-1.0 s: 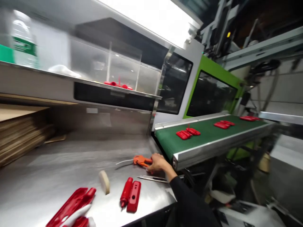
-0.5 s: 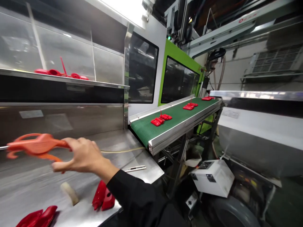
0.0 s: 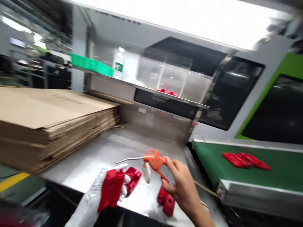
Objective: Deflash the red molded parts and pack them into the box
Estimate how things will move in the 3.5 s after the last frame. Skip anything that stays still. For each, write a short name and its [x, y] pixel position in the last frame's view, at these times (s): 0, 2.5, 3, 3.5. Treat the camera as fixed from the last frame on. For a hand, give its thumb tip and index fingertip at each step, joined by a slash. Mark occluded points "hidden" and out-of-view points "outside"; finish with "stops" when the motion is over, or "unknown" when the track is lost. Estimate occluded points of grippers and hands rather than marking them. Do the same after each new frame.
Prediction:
orange air blow gun: [154, 160] [155, 148] [156, 152] [160, 154]
red molded plastic part: [112, 189] [85, 179] [114, 187] [141, 194]
left hand: [109, 169]/[123, 167] [78, 158]/[96, 150] unknown
right hand: [167, 177]/[164, 158] [158, 158]/[159, 152] [159, 155]/[162, 152] [153, 212]/[152, 191]

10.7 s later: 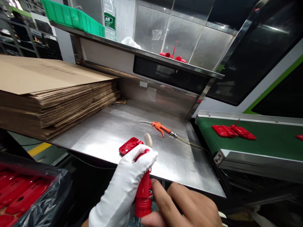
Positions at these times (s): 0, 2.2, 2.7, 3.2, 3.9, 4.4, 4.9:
red molded plastic part: [144, 188] [158, 193] [156, 184] [158, 182] [157, 180] [151, 178] [141, 171]
trimming knife: hidden hidden hidden hidden [178, 198] [170, 186] [170, 152]
left hand: [158, 157]/[152, 157] [174, 169]/[165, 169] [168, 149]/[168, 158] [173, 152]/[168, 158] [174, 151]/[166, 159] [167, 151]/[159, 159] [140, 151]/[140, 147]
right hand: [142, 222]/[153, 182] [151, 226]/[162, 189] [154, 218]/[166, 173] [154, 211]/[165, 174] [159, 199]/[158, 188] [157, 195]/[155, 190] [171, 158]/[168, 147]

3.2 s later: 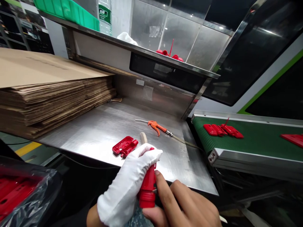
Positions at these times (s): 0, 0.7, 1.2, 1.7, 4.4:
red molded plastic part: [148, 183] [148, 181] [142, 179] [134, 171] [122, 172]
trimming knife: hidden [169, 199] [161, 187] [165, 151] [162, 149]
left hand: [165, 151]/[161, 158] [166, 150]/[158, 159] [159, 151]/[152, 159] [133, 150]/[134, 146] [108, 145]/[134, 146]
right hand: [144, 214]/[157, 174] [150, 201]/[150, 188] [147, 196]/[147, 191] [166, 157]/[163, 146] unknown

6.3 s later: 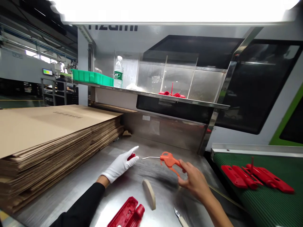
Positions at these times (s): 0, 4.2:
orange air blow gun: [169, 160] [165, 176]
pair of red molded parts with runner: [255, 178] [207, 184]
left hand: [138, 156]/[137, 150] [142, 192]/[154, 188]
right hand: [181, 177]/[177, 163] [225, 178]/[221, 186]

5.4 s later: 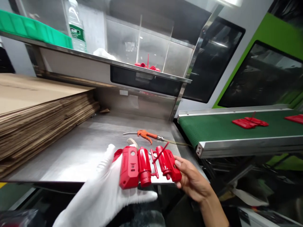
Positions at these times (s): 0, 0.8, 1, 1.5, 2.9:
pair of red molded parts with runner: [151, 166] [147, 168] [146, 169] [146, 181] [142, 178]
left hand: [123, 154]/[138, 149] [116, 159]/[134, 153] [119, 159]/[130, 156] [119, 169]/[121, 157] [125, 172]/[129, 177]
right hand: [174, 161]/[166, 158] [173, 171]/[170, 155] [172, 173]/[170, 157] [175, 187]/[174, 186] [177, 180]/[173, 181]

